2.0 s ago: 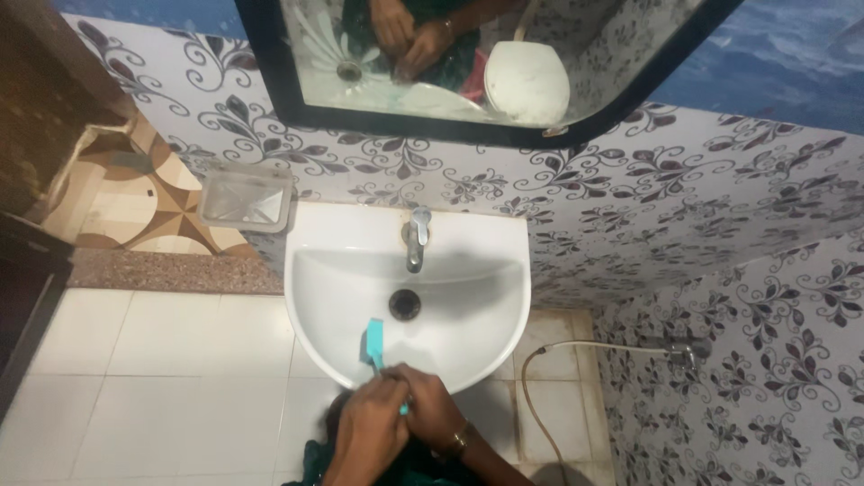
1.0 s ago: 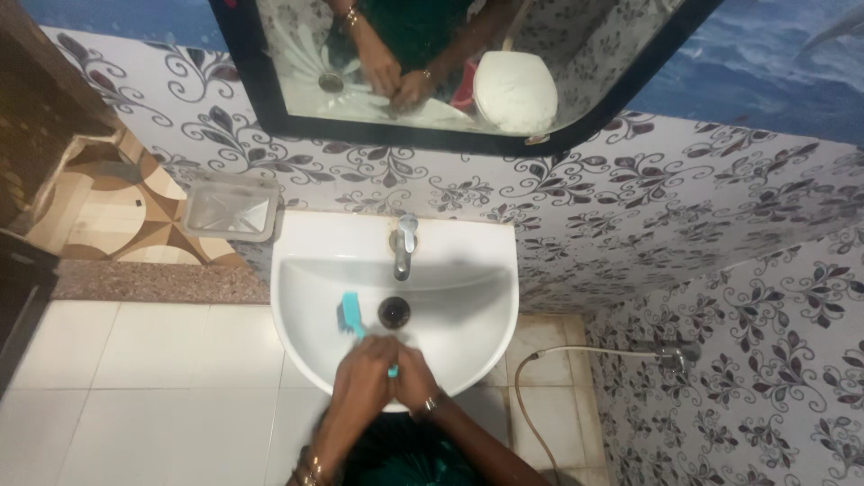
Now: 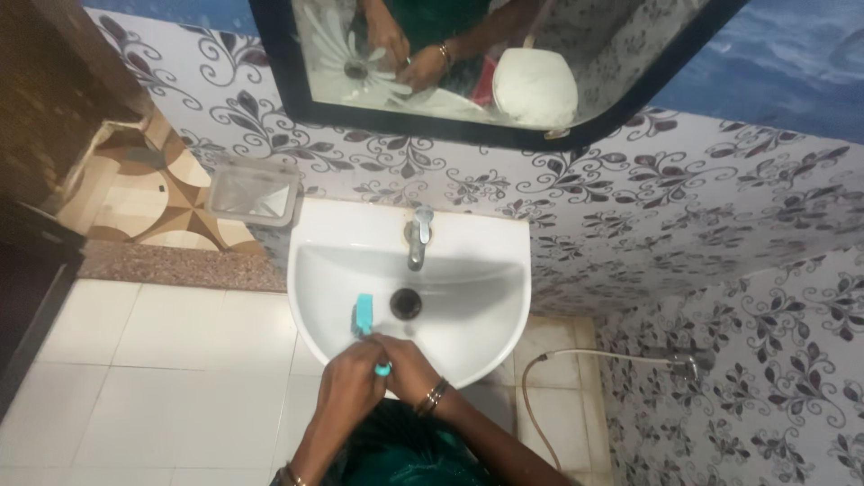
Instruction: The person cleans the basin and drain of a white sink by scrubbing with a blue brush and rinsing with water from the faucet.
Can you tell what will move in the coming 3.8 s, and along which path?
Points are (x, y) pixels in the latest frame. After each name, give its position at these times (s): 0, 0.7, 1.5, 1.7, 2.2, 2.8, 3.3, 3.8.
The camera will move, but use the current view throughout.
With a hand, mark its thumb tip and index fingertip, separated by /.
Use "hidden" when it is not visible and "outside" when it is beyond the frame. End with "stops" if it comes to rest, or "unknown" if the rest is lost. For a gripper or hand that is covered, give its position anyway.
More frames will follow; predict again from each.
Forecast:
blue scrub brush: (369, 335) (410, 353) (409, 365) (406, 362) (408, 359) (425, 363) (451, 407) (464, 392)
left hand: (378, 370)/(381, 358) (412, 402)/(416, 378) (419, 418)/(420, 398) (412, 409)/(414, 389) (408, 395)/(408, 384) (416, 402)/(414, 393) (437, 454)/(437, 434) (448, 432)/(451, 415)
right hand: (379, 363)/(369, 332) (421, 397)/(406, 369) (417, 401)/(401, 378) (414, 392)/(398, 366) (410, 385)/(408, 371) (424, 391)/(416, 378) (452, 440)/(440, 421) (465, 418)/(454, 404)

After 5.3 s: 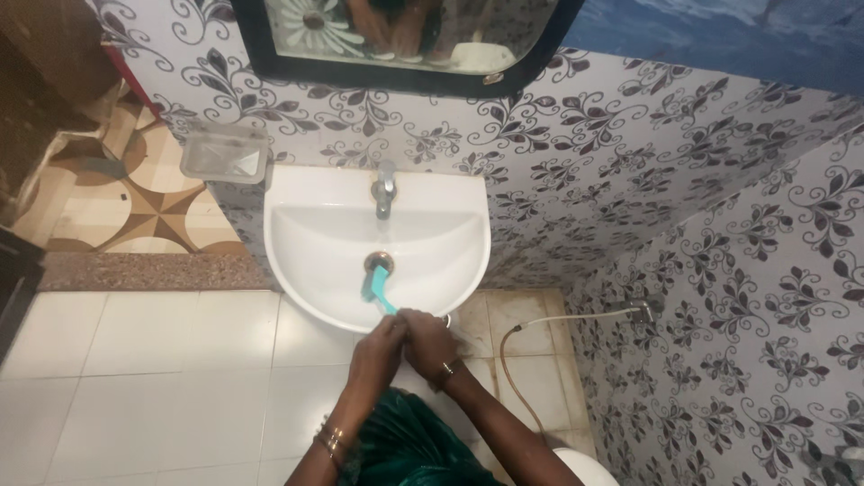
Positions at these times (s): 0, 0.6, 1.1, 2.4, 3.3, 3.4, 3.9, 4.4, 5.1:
blue scrub brush: (386, 304) (350, 301) (326, 305) (375, 299) (364, 293) (338, 295) (360, 288) (370, 282) (351, 286)
left hand: (400, 337)/(408, 325) (376, 337)/(378, 327) (355, 343)/(349, 319) (368, 349)/(374, 333) (367, 331)/(367, 315) (360, 334)/(360, 305) (358, 326)/(357, 312) (360, 319)/(363, 305) (360, 319)/(352, 309)
right hand: (408, 331)/(401, 315) (377, 327)/(366, 307) (351, 336)/(339, 314) (373, 324)/(369, 311) (371, 321)/(359, 307) (364, 323)/(348, 305) (361, 313)/(348, 300) (370, 308)/(358, 298) (356, 311)/(337, 293)

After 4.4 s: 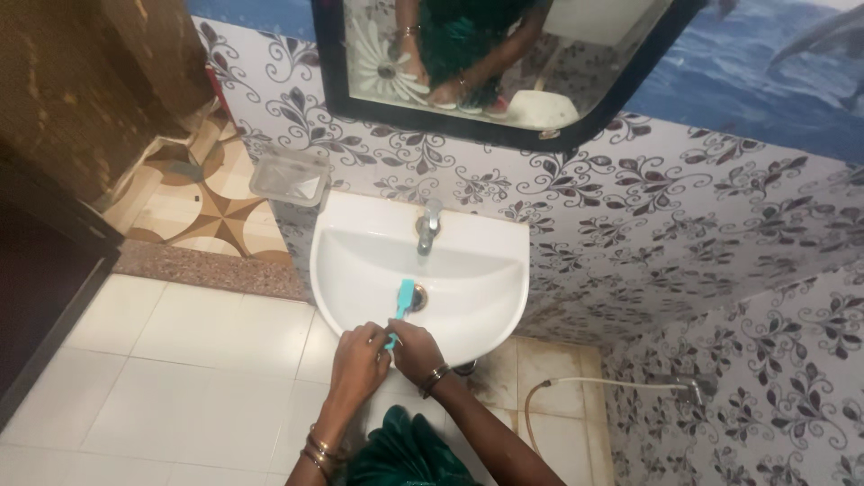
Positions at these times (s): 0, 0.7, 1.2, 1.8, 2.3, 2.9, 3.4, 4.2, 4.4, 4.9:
blue scrub brush: (400, 315) (381, 317) (377, 296) (384, 306) (386, 302) (367, 276) (356, 275) (364, 274) (351, 287) (364, 279)
left hand: (385, 350)/(390, 337) (385, 350)/(379, 339) (379, 339)/(376, 329) (371, 319)/(371, 310) (375, 307)/(373, 298) (319, 279)/(313, 281) (308, 278)/(301, 280) (317, 275)/(310, 275) (307, 284)/(298, 284) (323, 274)/(318, 276)
right hand: (396, 340)/(387, 329) (383, 342)/(367, 322) (384, 325)/(370, 311) (421, 216)/(432, 211) (422, 218)/(429, 200) stops

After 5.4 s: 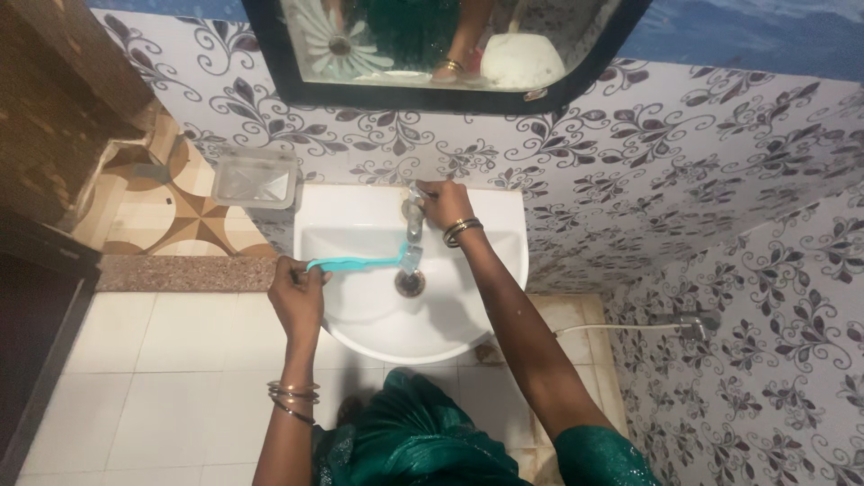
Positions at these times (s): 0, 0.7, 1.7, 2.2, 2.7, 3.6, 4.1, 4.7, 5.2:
blue scrub brush: (359, 265) (340, 272) (434, 310) (407, 312) (366, 309) (387, 316) (412, 323) (420, 311) (405, 299)
left hand: (315, 267)/(310, 273) (300, 269)/(297, 273) (409, 320)/(400, 311) (406, 325)/(398, 315) (390, 329)/(379, 318) (395, 330)/(381, 329) (410, 336)/(398, 330) (411, 334)/(399, 330) (403, 313)/(388, 311)
right hand: (419, 203)/(418, 182) (415, 202)/(419, 184) (436, 308)/(432, 278) (406, 331)/(397, 319) (387, 332)/(374, 321) (393, 331)/(388, 324) (415, 332)/(404, 325) (416, 324)/(407, 322) (413, 313)/(395, 310)

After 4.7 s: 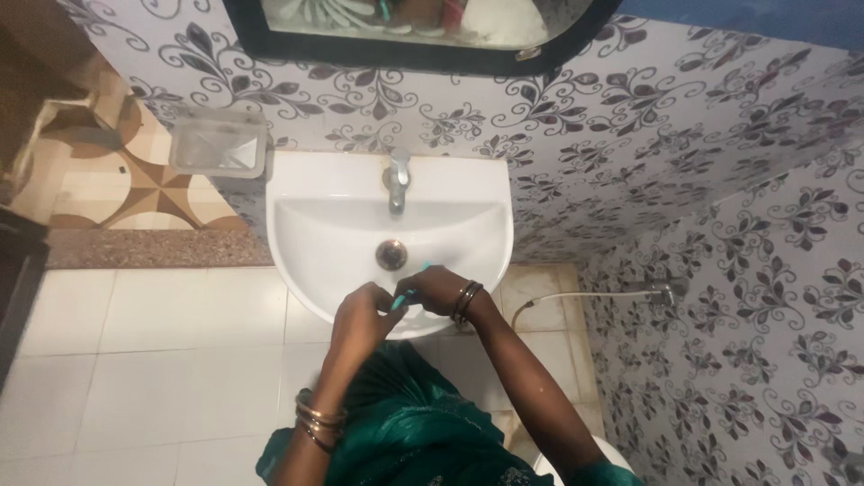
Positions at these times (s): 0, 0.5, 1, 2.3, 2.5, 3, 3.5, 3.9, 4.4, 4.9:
blue scrub brush: (412, 288) (395, 276) (333, 272) (376, 264) (399, 260) (364, 282) (324, 296) (319, 294) (320, 295) (332, 285)
left hand: (404, 312)/(391, 309) (394, 291)/(379, 290) (351, 313)/(336, 308) (392, 301)/(378, 294) (406, 291)/(397, 282) (373, 328)/(372, 306) (330, 354)/(328, 335) (318, 348)/(315, 334) (319, 346)/(314, 331) (313, 317)/(314, 301)
right hand: (407, 302)/(398, 299) (403, 290)/(385, 288) (343, 298)/(327, 291) (379, 282)/(369, 274) (392, 272)/(385, 266) (368, 310)/(357, 292) (333, 325)/(318, 307) (331, 316)/(309, 302) (318, 322)/(308, 296) (332, 299)/(323, 290)

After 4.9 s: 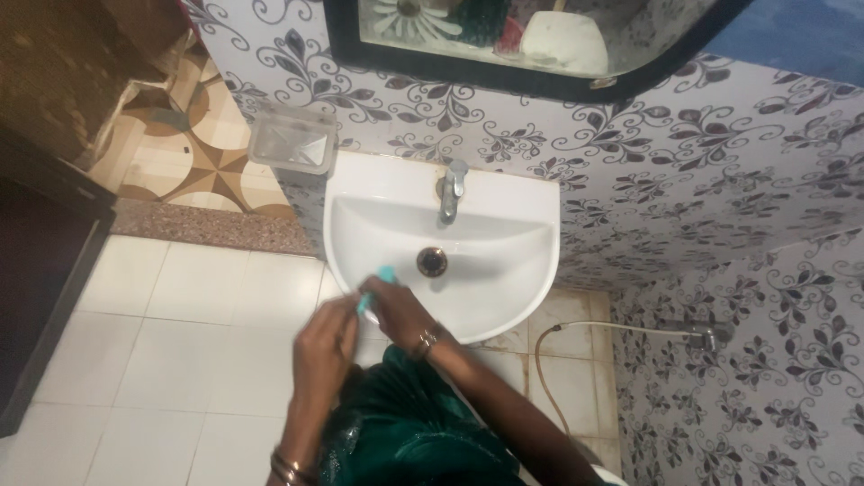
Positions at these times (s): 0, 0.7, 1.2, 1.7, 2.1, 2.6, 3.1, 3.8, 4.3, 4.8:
blue scrub brush: (375, 289) (309, 250) (323, 271) (377, 305) (336, 265) (341, 270) (368, 282) (362, 289) (427, 304) (474, 313)
left hand: (357, 318)/(360, 303) (280, 255)/(277, 242) (285, 266)/(282, 251) (356, 310)/(351, 300) (321, 280)/(317, 271) (338, 282)/(333, 270) (362, 292)/(361, 282) (362, 300)/(358, 291) (424, 336)/(423, 327) (465, 358)/(472, 338)
right hand: (371, 301)/(364, 292) (305, 259)/(297, 241) (311, 271)/(300, 248) (373, 311)/(369, 305) (337, 276)/(329, 263) (346, 281)/(343, 273) (372, 285)/(368, 279) (363, 294)/(359, 288) (421, 331)/(419, 318) (460, 336)/(459, 329)

